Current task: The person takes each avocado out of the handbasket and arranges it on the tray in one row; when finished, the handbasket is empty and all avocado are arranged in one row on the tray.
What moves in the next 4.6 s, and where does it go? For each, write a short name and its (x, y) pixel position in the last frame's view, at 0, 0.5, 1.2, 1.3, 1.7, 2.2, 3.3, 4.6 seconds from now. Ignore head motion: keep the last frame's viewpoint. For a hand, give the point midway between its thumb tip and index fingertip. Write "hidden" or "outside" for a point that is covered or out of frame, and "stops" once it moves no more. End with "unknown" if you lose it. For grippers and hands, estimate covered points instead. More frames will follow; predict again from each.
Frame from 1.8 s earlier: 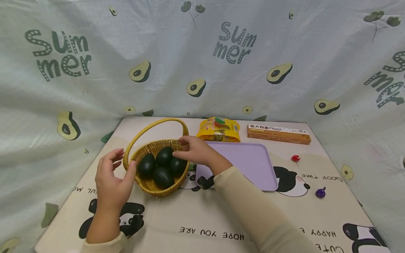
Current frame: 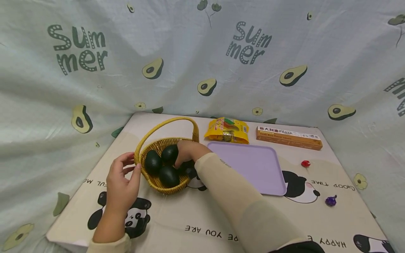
dark green avocado: (183, 166) (185, 164) (181, 153) (180, 152) (179, 151) (185, 151) (205, 149) (211, 159)
right hand: (174, 161) (175, 157) (171, 152) (171, 152) (170, 152) (177, 152) (199, 147) (206, 158)

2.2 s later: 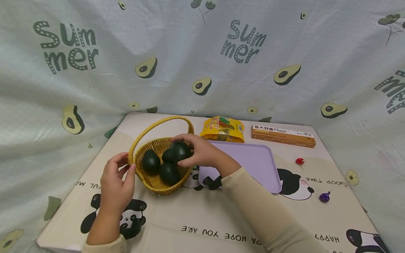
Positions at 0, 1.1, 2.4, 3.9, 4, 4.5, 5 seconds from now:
dark green avocado: (180, 152) (201, 148) (207, 158) stops
right hand: (172, 152) (195, 147) (202, 158) (198, 150) (197, 149) (193, 145) (185, 142)

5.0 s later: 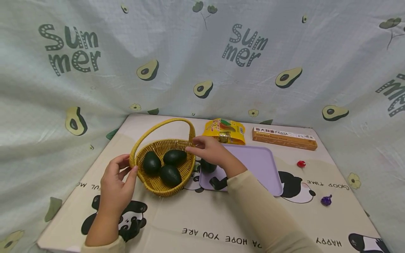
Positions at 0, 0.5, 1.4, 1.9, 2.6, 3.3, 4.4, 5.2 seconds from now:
dark green avocado: (175, 157) (175, 157) (175, 157) (173, 160) (171, 162) (173, 163) (171, 152) (178, 148)
right hand: (186, 144) (181, 145) (172, 149) (167, 151) (163, 158) (162, 159) (160, 149) (167, 149)

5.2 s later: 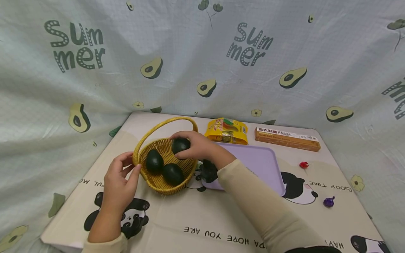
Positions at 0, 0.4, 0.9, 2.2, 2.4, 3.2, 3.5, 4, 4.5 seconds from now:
dark green avocado: (181, 147) (187, 149) (199, 149) (220, 150) (221, 151) (227, 157) (227, 160) stops
right hand: (170, 148) (178, 150) (190, 149) (213, 149) (214, 150) (222, 154) (223, 158) stops

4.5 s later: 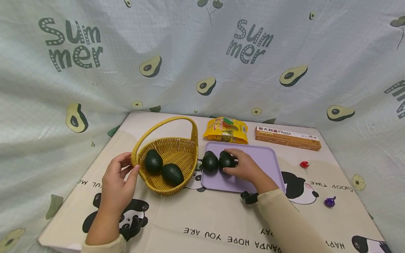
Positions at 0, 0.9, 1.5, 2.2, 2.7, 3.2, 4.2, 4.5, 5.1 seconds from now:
right hand: (221, 159) (222, 153) (216, 151) (201, 150) (191, 150) (183, 151) (168, 158) (166, 161) (163, 169)

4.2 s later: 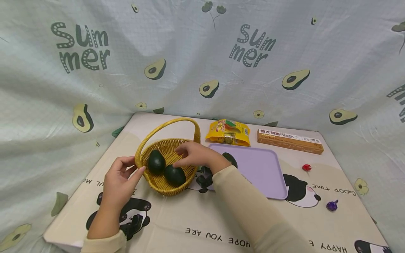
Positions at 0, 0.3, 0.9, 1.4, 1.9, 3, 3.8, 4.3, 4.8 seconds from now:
dark green avocado: (175, 176) (175, 176) (175, 176) (175, 176) (176, 176) (182, 159) (193, 149) (201, 148) (210, 148)
right hand: (171, 158) (169, 162) (165, 169) (166, 174) (167, 173) (172, 157) (185, 150) (193, 150) (200, 150)

